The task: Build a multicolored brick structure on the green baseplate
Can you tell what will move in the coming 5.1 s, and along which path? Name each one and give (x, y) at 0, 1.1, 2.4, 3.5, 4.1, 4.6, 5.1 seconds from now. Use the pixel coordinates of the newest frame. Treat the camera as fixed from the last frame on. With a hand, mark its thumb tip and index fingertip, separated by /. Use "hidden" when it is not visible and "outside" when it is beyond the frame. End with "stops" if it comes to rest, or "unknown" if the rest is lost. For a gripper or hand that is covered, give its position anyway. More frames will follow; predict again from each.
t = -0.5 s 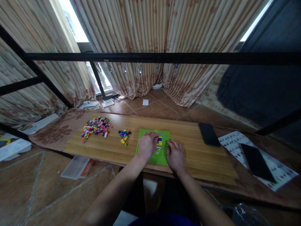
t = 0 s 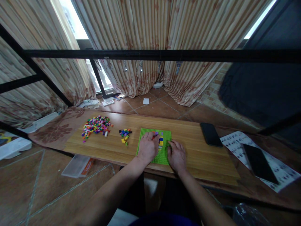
lavender brick: hidden hidden (121, 135) (149, 138) (155, 136) stops
left hand: (158, 141)/(160, 137) (118, 142)/(120, 138) (121, 138)/(123, 137) (147, 140)/(150, 137) (152, 139)/(155, 136) (121, 140)/(123, 139) (120, 141)/(125, 137)

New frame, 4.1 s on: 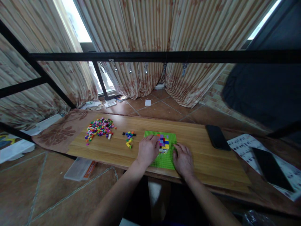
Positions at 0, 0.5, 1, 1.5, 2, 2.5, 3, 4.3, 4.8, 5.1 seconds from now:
small orange brick: hidden hidden hidden (127, 137) (133, 136) (160, 138) (162, 137) stops
left hand: (158, 142)/(160, 140) (126, 142)/(127, 141) (124, 144)/(129, 140) (128, 142)/(131, 139) (134, 139)/(137, 139) (159, 141)/(163, 139) (163, 141)/(166, 141) (161, 141)/(164, 138) (162, 141)/(164, 139) (164, 141)/(165, 140)

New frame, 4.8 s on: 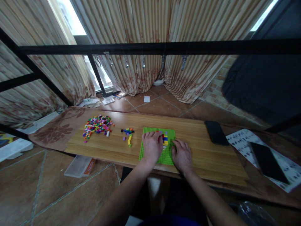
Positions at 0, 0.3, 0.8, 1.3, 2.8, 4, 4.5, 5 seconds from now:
small dark brick: (133, 131) (133, 131) (133, 131) (133, 131) (133, 131) (133, 131) (136, 132) (157, 135)
left hand: (161, 137)/(162, 136) (162, 137)/(163, 137) (163, 139)/(163, 137) (162, 139)/(163, 137) (128, 147)/(130, 143) (132, 136)/(135, 132) (136, 133)/(138, 133) (157, 137)/(159, 135)

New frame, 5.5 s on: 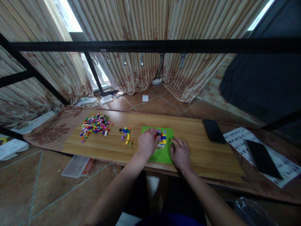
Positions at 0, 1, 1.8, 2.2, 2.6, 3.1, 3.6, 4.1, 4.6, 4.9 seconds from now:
small black brick: (120, 129) (120, 129) (120, 129) (120, 129) (120, 129) (120, 129) (118, 134) (138, 135) (158, 133) (158, 134)
left hand: (158, 136)/(158, 133) (157, 135)/(160, 136) (152, 136)/(156, 133) (125, 140)/(128, 138) (117, 136)/(119, 132) (120, 132)/(123, 130) (118, 135)/(120, 133) (138, 138)/(140, 135) (155, 136)/(158, 133) (156, 136)/(158, 133)

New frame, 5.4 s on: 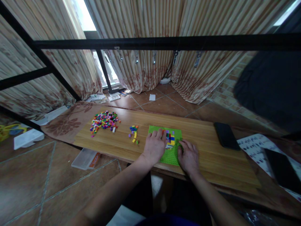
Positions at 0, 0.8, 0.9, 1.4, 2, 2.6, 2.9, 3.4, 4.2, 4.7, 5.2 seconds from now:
small yellow brick: (134, 141) (134, 141) (134, 141) (134, 141) (134, 141) (134, 141) (134, 140) (143, 137) (161, 135) (161, 134) (163, 132)
left hand: (167, 140)/(166, 133) (156, 140)/(157, 130) (149, 140)/(150, 132) (131, 143)/(132, 137) (130, 139)/(131, 137) (133, 140)/(133, 138) (134, 142)/(135, 141) (143, 140)/(144, 138) (162, 134)/(163, 135) stops

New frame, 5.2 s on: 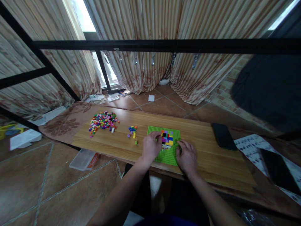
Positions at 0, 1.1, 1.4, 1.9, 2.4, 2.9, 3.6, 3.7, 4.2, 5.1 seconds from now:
left hand: (159, 137)/(163, 135) (162, 134)/(160, 135) (161, 134)/(160, 136) (130, 139)/(131, 139) (131, 137)/(132, 135) (129, 139)/(133, 135) (134, 140)/(135, 134) stops

